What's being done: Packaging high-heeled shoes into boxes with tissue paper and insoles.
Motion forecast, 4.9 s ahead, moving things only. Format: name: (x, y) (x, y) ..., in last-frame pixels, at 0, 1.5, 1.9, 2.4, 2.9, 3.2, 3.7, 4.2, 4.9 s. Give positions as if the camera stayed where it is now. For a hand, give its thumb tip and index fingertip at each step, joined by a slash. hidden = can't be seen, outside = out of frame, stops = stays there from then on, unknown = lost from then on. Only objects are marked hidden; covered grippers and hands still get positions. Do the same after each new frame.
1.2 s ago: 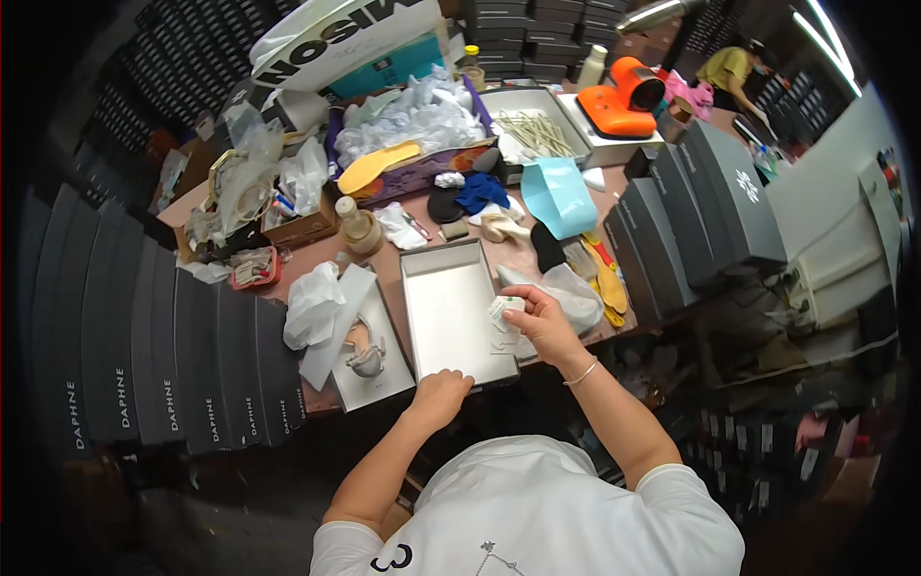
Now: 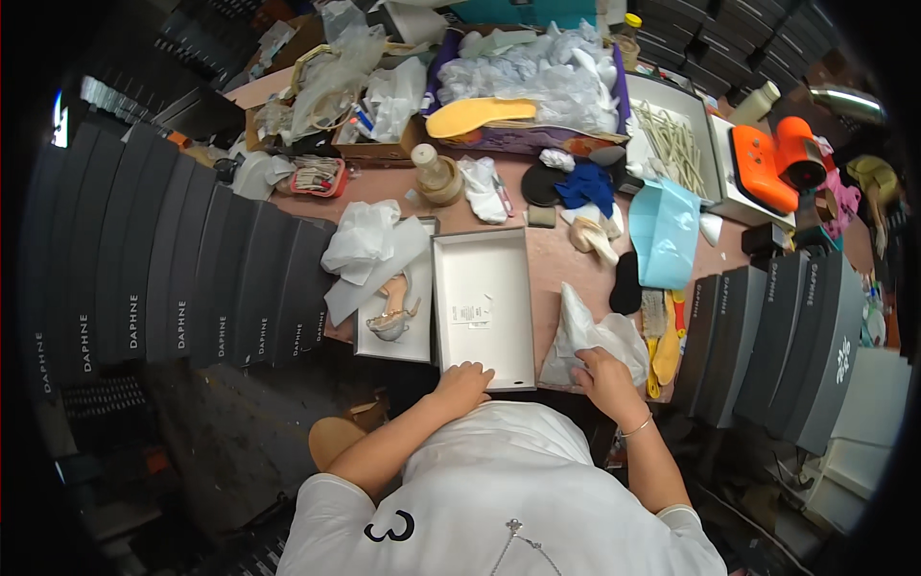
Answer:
silver high-heeled shoe: (390, 308) (487, 321) (471, 297) (477, 315) hidden hidden hidden hidden hidden
white shoe dust bag: (361, 239) (368, 256) (357, 303) (399, 304) (489, 289) (579, 294) (678, 320) (686, 320) (686, 320)
shoe wrapped in white bag: (593, 338) (610, 352) (610, 352) (610, 352) (610, 352) (610, 352) (610, 352) (582, 333) (496, 306)
translucent tissue paper sheet: (374, 275) (383, 291) (378, 333) (353, 368) (353, 368) (353, 368) (365, 361) (368, 345) (465, 280)
left hand: (485, 389)/(486, 378) (351, 287)/(353, 282) (314, 302)/(311, 294) (430, 341)/(432, 318) (534, 408)/(549, 389) (560, 436)/(588, 418) (356, 358)/(342, 362) (348, 347)/(348, 342) (471, 308)/(446, 274)
right hand: (578, 373)/(581, 358) (559, 318)/(510, 321) (552, 290)/(505, 300) (506, 310)/(479, 303) (504, 314)/(498, 292) (564, 320)/(558, 305) (643, 384)/(642, 373) (593, 361)/(601, 342) (479, 357)/(485, 325)

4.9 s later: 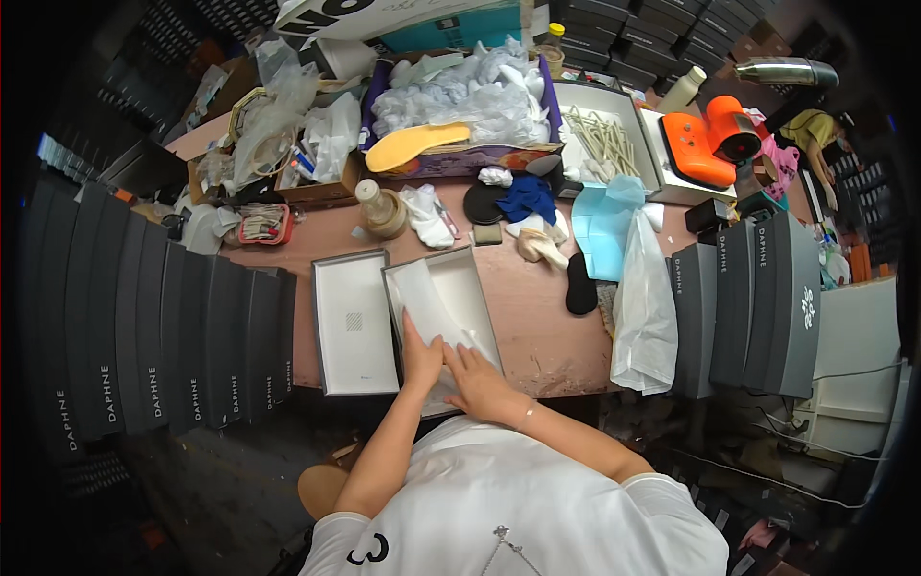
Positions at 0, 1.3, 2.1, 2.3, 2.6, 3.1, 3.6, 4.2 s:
white shoe dust bag: (643, 307) (611, 308) (442, 308) (430, 314) (450, 321) (449, 329) stops
translucent tissue paper sheet: (423, 310) (508, 338) hidden hidden hidden hidden hidden hidden
yellow insole: (416, 144) (416, 144) (416, 144) (416, 144) (416, 144) (421, 135) (403, 139) (400, 130)
left hand: (433, 335)/(403, 307) (581, 288)/(605, 309) (422, 306)/(428, 295) (442, 327)/(445, 327) (478, 338)/(459, 328) (482, 345)/(463, 338) stops
right hand: (450, 381)/(450, 349) (579, 397)/(564, 391) (450, 353)/(465, 305) (451, 356)/(457, 317) (497, 270)/(487, 256) (441, 146)/(428, 133) (407, 157)/(397, 157) (398, 154)/(392, 151)

